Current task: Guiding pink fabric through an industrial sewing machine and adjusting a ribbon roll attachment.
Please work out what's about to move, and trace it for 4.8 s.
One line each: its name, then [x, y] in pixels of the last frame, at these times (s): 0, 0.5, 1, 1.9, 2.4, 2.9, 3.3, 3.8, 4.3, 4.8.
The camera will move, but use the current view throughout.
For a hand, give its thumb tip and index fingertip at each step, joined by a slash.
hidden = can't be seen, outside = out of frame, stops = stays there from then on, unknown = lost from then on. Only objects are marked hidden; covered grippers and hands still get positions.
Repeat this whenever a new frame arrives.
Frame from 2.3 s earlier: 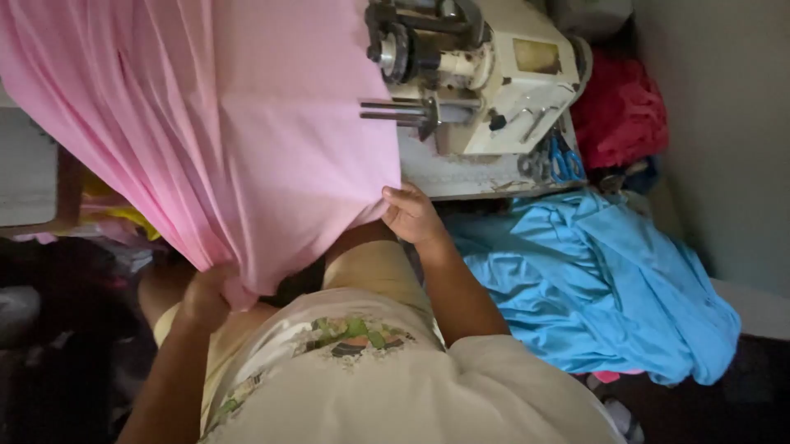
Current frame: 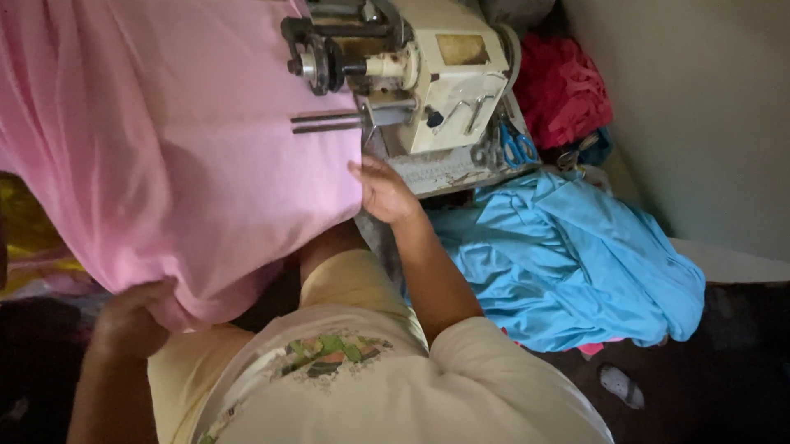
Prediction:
pink fabric sheet: [185, 148] [181, 154] [193, 140] [197, 145] [204, 145] [200, 140] [198, 130] [128, 66] stops
metal roller on swing arm: hidden hidden hidden hidden hidden hidden hidden outside [321, 14] outside
left hand: [165, 279]/[177, 284] [140, 276]/[159, 259] [205, 293]/[204, 280] [186, 281]/[188, 283] [168, 307]/[182, 285] [160, 265]/[153, 235] [143, 178]/[130, 190] [163, 89]/[167, 79] [318, 71]/[318, 75] [328, 50]/[318, 64]
right hand: [353, 172]/[336, 166] [350, 167]/[351, 172] [348, 175]/[336, 171] [345, 191]/[330, 189] [343, 196]/[327, 187] [345, 193]/[323, 179] [343, 183]/[319, 169] [384, 176]/[380, 172] [348, 24]/outside outside

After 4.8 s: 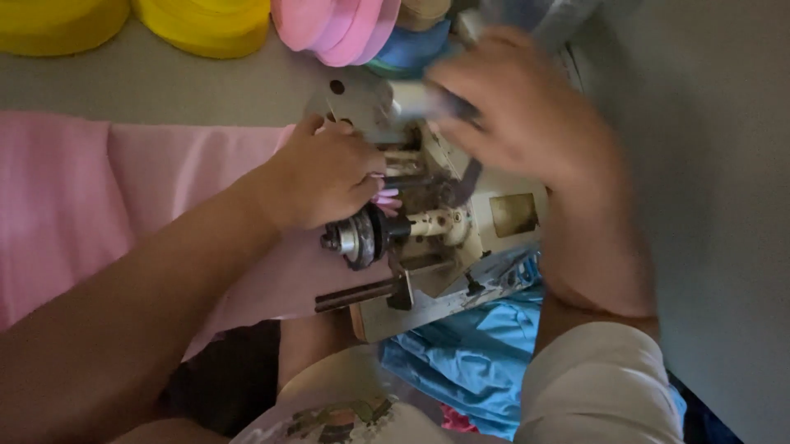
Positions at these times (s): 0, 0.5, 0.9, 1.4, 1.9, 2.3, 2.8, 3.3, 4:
metal roller on swing arm: [420, 100] [473, 253] [473, 253] [473, 253] [426, 218] [411, 144] [391, 45] [386, 41] [381, 45]
pink ribbon strip: [386, 197] [386, 197] [380, 163] [378, 129] [380, 55] [445, 25] [383, 77] [379, 66] [375, 63]
left hand: [376, 179]/[361, 187] [380, 162]/[364, 166] [370, 148]/[359, 141] [368, 124]/[368, 124] [381, 63]/[414, 37] [422, 104]/[433, 77] [361, 18]/[380, 23] [356, 52]/outside [361, 75]/outside
right hand: [433, 123]/[440, 116] [395, 142]/[399, 138] [387, 114]/[387, 115] [374, 116]/[355, 106] [448, 227]/[422, 190] [414, 63]/[388, 26] [383, 38]/[369, 19] [385, 43]/[381, 25] [381, 40]/[372, 19]

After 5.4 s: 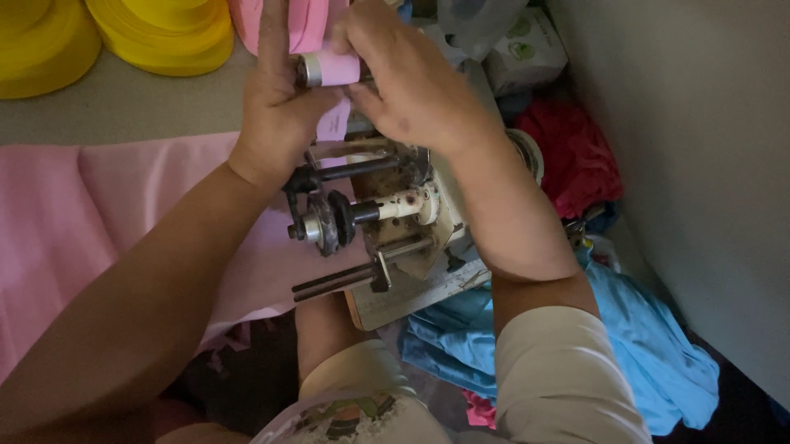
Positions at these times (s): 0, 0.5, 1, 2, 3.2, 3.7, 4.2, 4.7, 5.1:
pink fabric sheet: [123, 203] [123, 203] [123, 203] [123, 203] [123, 203] [245, 249] [225, 253] [199, 262] [193, 281]
metal roller on swing arm: [346, 68] [344, 70] [344, 68] [330, 84] [353, 111] stops
pink ribbon strip: [336, 74] [334, 77] [333, 76] [321, 95] [328, 134] stops
left hand: [340, 93]/outside [333, 95]/outside [331, 111]/[325, 73] [316, 115]/[310, 85] [120, 317]/[49, 299] [212, 323]/[211, 311] [209, 343]/[191, 341] [154, 334]/[155, 332] [158, 329]/[158, 335]
right hand: [345, 92]/[343, 53] [338, 92]/[328, 49] [335, 89]/[337, 57] [328, 97]/[312, 80] [407, 293]/[403, 288] [389, 228]/[379, 226] [367, 243]/[357, 245] [358, 255]/[345, 247] [349, 259]/[339, 264]

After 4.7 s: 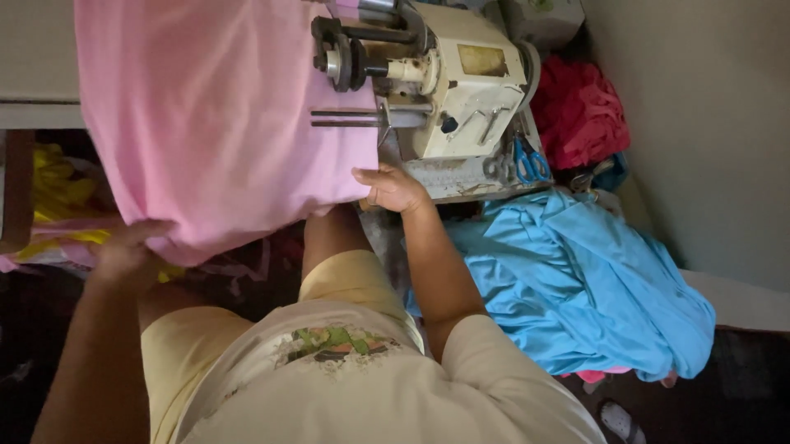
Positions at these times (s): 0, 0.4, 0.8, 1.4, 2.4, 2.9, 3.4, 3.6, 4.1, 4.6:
pink fabric sheet: [222, 123] [217, 132] [214, 145] [208, 153] [209, 158] [211, 158] [210, 154] [207, 150] [210, 157] [213, 154]
left hand: [183, 234]/[183, 238] [186, 228]/[186, 238] [164, 241]/[158, 223] [165, 240]/[170, 234] [187, 244]/[172, 230] [151, 222]/[154, 215] [196, 260]/[184, 269] [189, 238]/[185, 245] [161, 237]/[137, 216] [212, 261]/[210, 260]
right hand: [358, 183]/[347, 177] [349, 183]/[341, 190] [352, 185]/[341, 180] [344, 186]/[329, 191] [345, 189]/[344, 192] [345, 184]/[333, 182] [343, 186]/[333, 183] [344, 189]/[332, 183] [347, 182]/[339, 182] [344, 186]/[342, 188]

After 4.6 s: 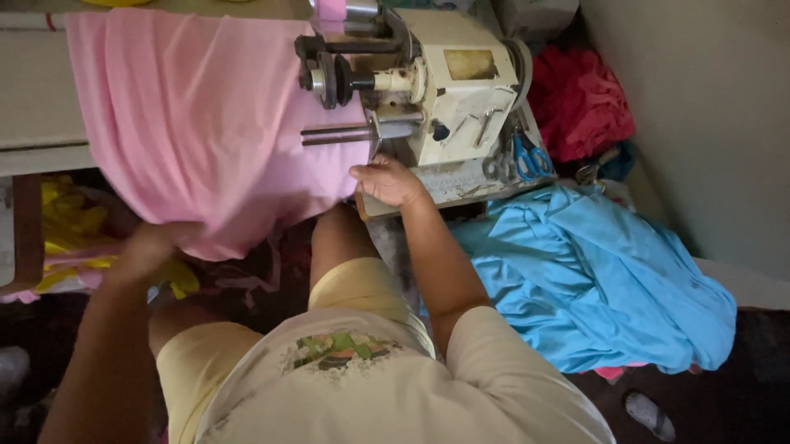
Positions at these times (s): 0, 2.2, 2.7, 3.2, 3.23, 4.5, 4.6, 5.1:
left hand: [221, 241]/[220, 241] [185, 207]/[176, 196] [213, 229]/[199, 230] [203, 226]/[190, 207] [189, 231]/[186, 205] [182, 205]/[156, 218] [193, 211]/[186, 212] [181, 220]/[180, 211]

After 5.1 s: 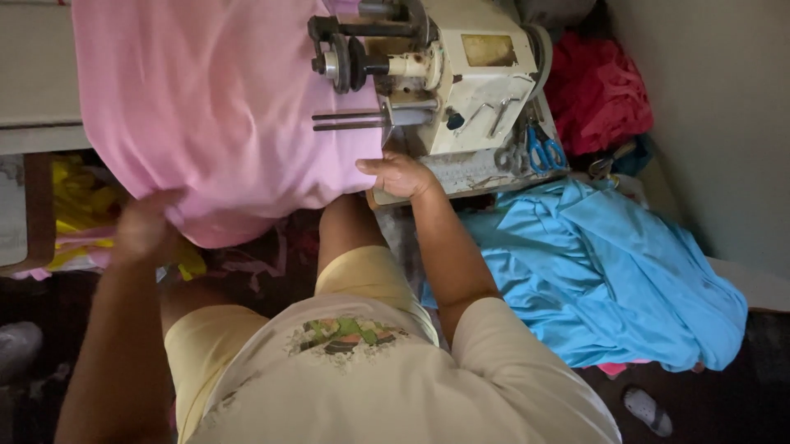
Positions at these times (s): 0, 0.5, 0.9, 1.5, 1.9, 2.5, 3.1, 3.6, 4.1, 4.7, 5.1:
pink fabric sheet: [222, 117] [225, 108] [229, 118] [229, 110] [232, 112] [236, 118] [243, 111] [239, 113] [236, 112] [237, 117] [238, 118]
left hand: [190, 207]/[188, 198] [232, 237]/[188, 210] [212, 210]/[203, 215] [210, 206]/[211, 199] [242, 212]/[228, 205] [208, 196]/[198, 179] [226, 212]/[219, 198] [224, 198]/[227, 200] [196, 197]/[193, 184] [242, 224]/[227, 206] [226, 206]/[210, 193]
right hand: [360, 165]/[347, 167] [359, 161]/[347, 161] [359, 161]/[361, 178] [363, 155]/[355, 157] [367, 157]/[355, 142] [364, 162]/[353, 157] [362, 167]/[351, 161] [361, 168]/[349, 161] [362, 163]/[357, 169] [363, 162]/[354, 156] [367, 163]/[359, 161]

